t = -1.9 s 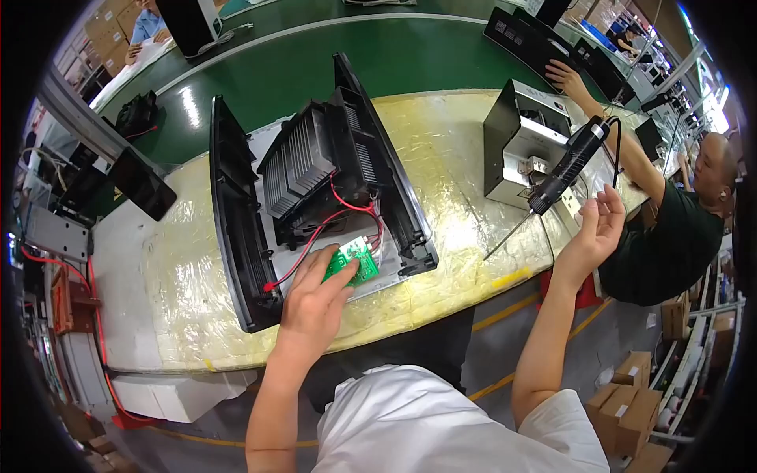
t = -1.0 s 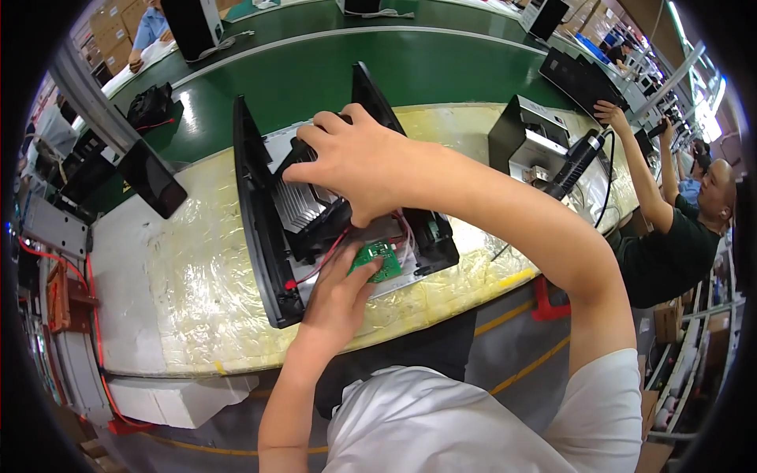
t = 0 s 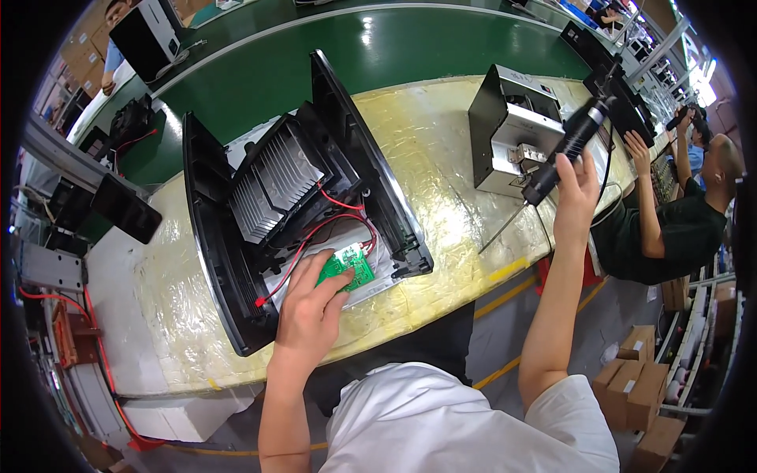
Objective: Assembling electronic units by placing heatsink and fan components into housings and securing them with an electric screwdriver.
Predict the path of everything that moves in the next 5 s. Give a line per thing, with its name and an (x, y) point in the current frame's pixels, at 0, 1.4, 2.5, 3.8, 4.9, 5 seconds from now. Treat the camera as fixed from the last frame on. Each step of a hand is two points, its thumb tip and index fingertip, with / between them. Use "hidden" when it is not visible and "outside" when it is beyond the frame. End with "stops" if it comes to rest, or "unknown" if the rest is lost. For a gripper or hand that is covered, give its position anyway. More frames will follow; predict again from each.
green circuit board: (348, 268) (355, 279) (353, 280) (369, 259) stops
black electric screwdriver: (568, 148) (560, 263) (423, 164) (620, 102) (452, 152) (447, 149)
left hand: (343, 298)/(349, 277) (351, 305)/(354, 285) (353, 304)/(355, 286) (353, 287)/(352, 268) (358, 299)/(361, 283) (359, 299)/(362, 283)
right hand: (566, 160)/(578, 142) (392, 254)/(397, 234) (305, 221)/(329, 150) (583, 98)/(602, 69) (323, 213)/(349, 125) (321, 212)/(347, 128)

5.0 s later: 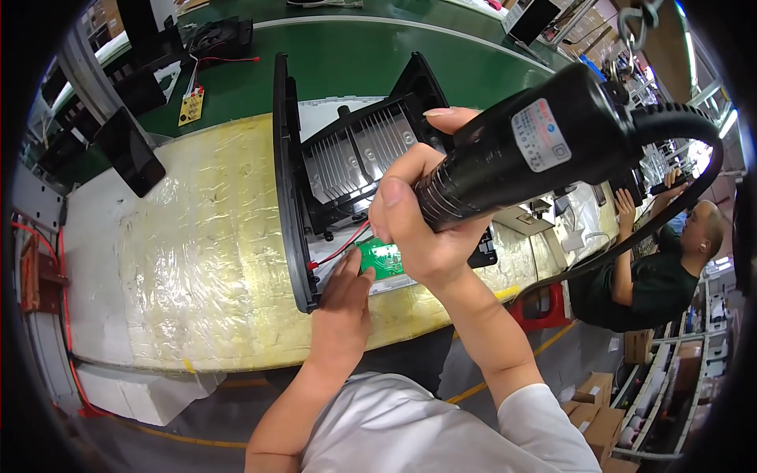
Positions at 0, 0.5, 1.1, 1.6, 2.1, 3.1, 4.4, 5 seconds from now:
black and white housing: (373, 189) (373, 189) (373, 189) (373, 189) (373, 189) (373, 189) (373, 189) (400, 190)
heatsink and fan assembly: (360, 158) (360, 158) (360, 158) (360, 158) (360, 158) (360, 158) (391, 139) (428, 148)
black electric screwdriver: (520, 151) (472, 115) (667, 197) (632, 159) (626, 145) (562, 227) (578, 188) (578, 188)
left hand: (360, 290)/(368, 274) (364, 289)/(369, 275) (355, 273)/(360, 262) (354, 272)/(358, 259) (366, 283)/(368, 268) (374, 294)/(376, 280) (367, 195)/(375, 83) (389, 208)/(442, 74)
right hand: (383, 181)/(434, 110) (363, 169)/(400, 111) (650, 168)/(671, 157) (606, 146)/(626, 132) (596, 146)/(610, 113) (421, 252)/(490, 169) (580, 204)/(608, 195) (485, 202)/(488, 150)

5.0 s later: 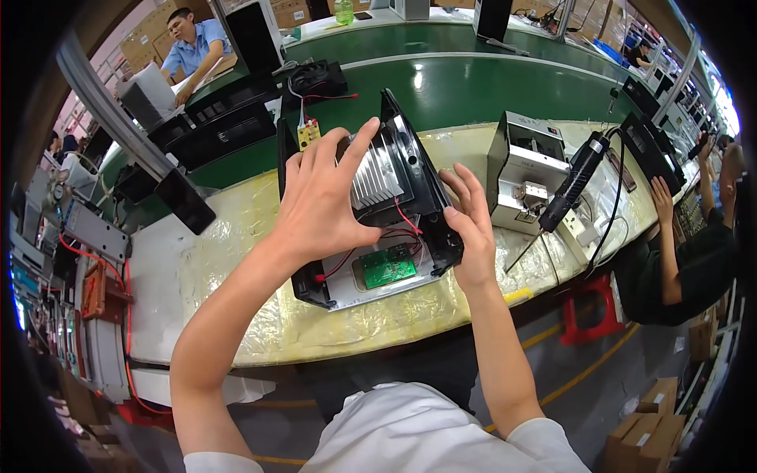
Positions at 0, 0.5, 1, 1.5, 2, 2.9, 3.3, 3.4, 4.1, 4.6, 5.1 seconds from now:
black and white housing: (373, 213) (365, 216) (365, 216) (366, 225) (370, 218) (371, 212) (413, 157) (440, 131) (499, 75) stops
heatsink and fan assembly: (364, 180) (364, 183) (358, 195) (363, 204) (373, 223) (367, 220) (398, 188) (423, 158) (495, 51) stops
green circuit board: (388, 266) (388, 266) (388, 266) (388, 266) (388, 266) (388, 266) (395, 257) (409, 227) (485, 87) stops
heatsink and fan assembly: (317, 80) (317, 80) (317, 80) (317, 80) (317, 80) (317, 80) (317, 80) (317, 80) (317, 80) (437, 21) outside
green circuit board: (309, 134) (309, 134) (309, 134) (309, 134) (309, 134) (309, 134) (309, 134) (309, 134) (309, 134) (309, 134) (338, 189)
left hand: (368, 228)/(374, 121) (365, 232)/(365, 130) (364, 249)/(360, 146) (367, 254)/(367, 149) (371, 265)/(389, 172) (346, 251)/(324, 166) (312, 225)/(313, 181) (344, 169)/(346, 141) (385, 68)/(368, 38) (389, 57)/(381, 25) (374, 9)/outside
right hand: (450, 212)/(455, 166) (359, 296)/(345, 276) (470, 212)/(462, 190) (434, 198)/(430, 168) (441, 197)/(436, 170) (439, 213)/(433, 183) (399, 305)/(464, 248) (419, 260)/(482, 213) (396, 222)/(387, 189) (397, 219)/(391, 195) (474, 148)/(505, 107)

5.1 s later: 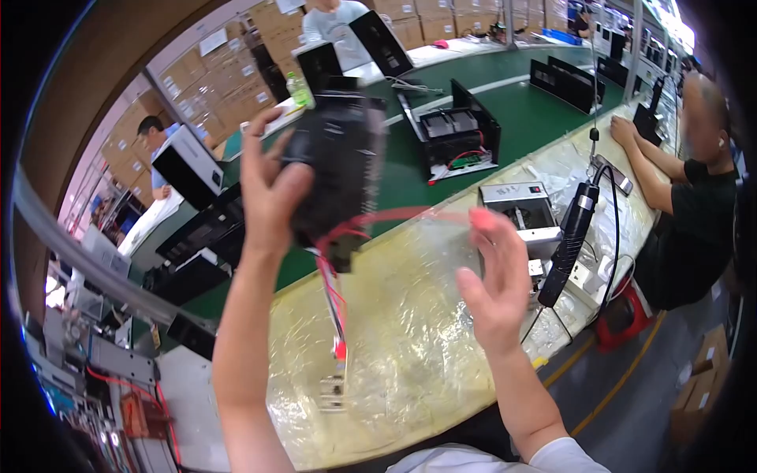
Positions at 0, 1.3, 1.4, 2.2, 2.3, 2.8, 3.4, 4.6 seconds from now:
black electric screwdriver: (569, 244) (569, 244) (569, 244) (569, 244) (569, 244) (569, 244) (569, 244) (577, 196)
heatsink and fan assembly: (334, 168) (422, 253) (387, 252) (320, 337) (302, 339) (310, 333) (332, 330) (332, 330)
green circuit board: (332, 391) (422, 407) (399, 428) (374, 386) (379, 371) (378, 362) (378, 364) (389, 369)
black and white housing: (211, 234) (316, 326) (341, 353) stops
left hand: (315, 163)/(288, 108) (310, 392)/(300, 363) (306, 422)/(280, 404) (375, 421)/(365, 410) (375, 406)/(368, 391) (373, 389)/(374, 371) (378, 389)/(378, 370) (386, 394)/(387, 376)
right hand: (457, 281)/(484, 221) (395, 356)/(489, 249) (377, 358)/(481, 271) (377, 379)/(308, 341) (359, 362)/(280, 341) (338, 332)/(298, 322) (587, 234)/(607, 215) (539, 215)/(549, 160)

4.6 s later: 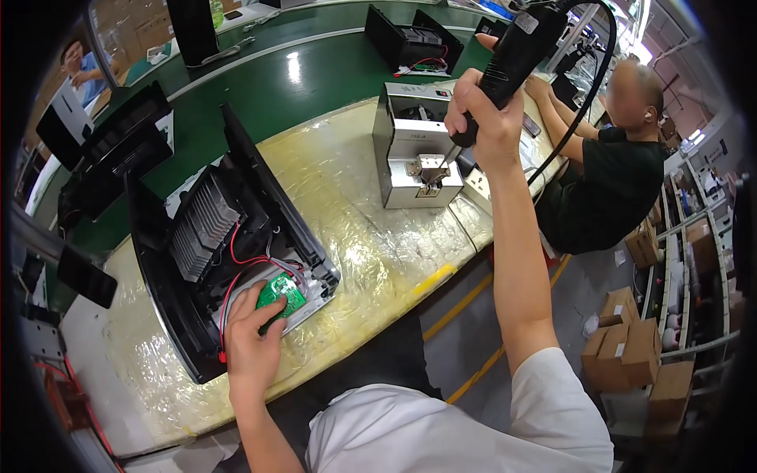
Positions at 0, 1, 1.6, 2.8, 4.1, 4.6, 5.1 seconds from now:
black electric screwdriver: (506, 71) (294, 192) (273, 159) (519, 335) (413, 128) (536, 78) (623, 261)
green circuit board: (282, 297) (290, 305) (296, 300) (298, 292) stops
left hand: (281, 326)/(279, 302) (294, 330)/(295, 308) (297, 327)/(297, 307) (289, 323)/(283, 310) (290, 319)/(285, 302) (296, 320)/(288, 304) (300, 331)/(296, 317)
right hand: (460, 86)/(474, 40) (225, 255)/(243, 170) (222, 239)/(230, 172) (488, 219)/(475, 185) (277, 220)/(277, 185) (485, 84)/(510, 48) (541, 213)/(537, 164)

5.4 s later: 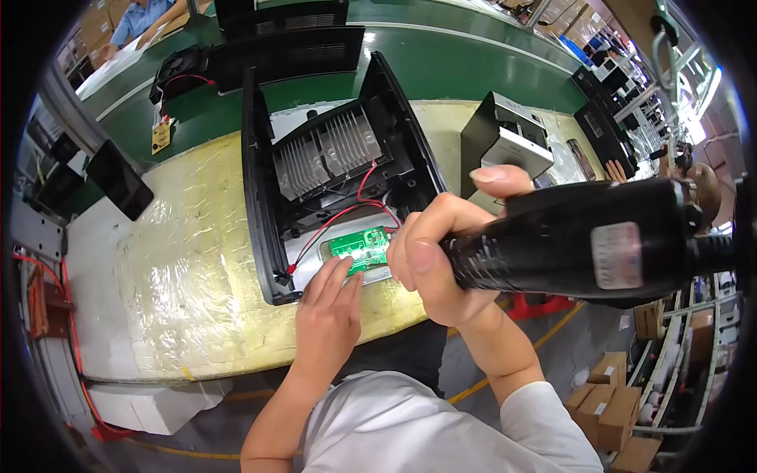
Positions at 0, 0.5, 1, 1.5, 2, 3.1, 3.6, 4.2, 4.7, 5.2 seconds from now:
black electric screwdriver: (568, 240) (532, 212) (507, 189) (655, 224) (570, 198) stops
heatsink and fan assembly: (329, 154) (329, 154) (329, 154) (329, 154) (339, 141) (336, 185) (442, 1) (493, 60) (508, 63) (508, 63)
green circuit board: (360, 250) (360, 250) (360, 250) (360, 250) (360, 250) (360, 250) (445, 152) (497, 94) (508, 96) (508, 96)
black and white housing: (343, 187) (343, 187) (343, 187) (343, 187) (343, 187) (337, 174) outside (484, 56) (496, 56) (496, 56)
black and white housing: (284, 41) (284, 41) (284, 41) (284, 41) (284, 41) (284, 41) (284, 41) (284, 41) (366, 15) (429, 192)
left hand: (352, 293)/(356, 277) (356, 298)/(360, 278) (352, 297)/(359, 278) (374, 289)/(383, 270) (347, 198)/(346, 88) (289, 226)/(249, 131) (378, 85)/(317, 4) (473, 64)/(447, 40) (415, 54)/(407, 42) (301, 225)/(283, 170)
right hand: (414, 240)/(471, 172) (386, 244)/(435, 175) (365, 228)/(407, 166) (636, 201)/(628, 200) (531, 181)/(567, 156) (430, 195)/(416, 163) (532, 50)/(521, 7) (521, 61)/(512, 52) (522, 28)/(517, 9) (641, 110)/(629, 93)

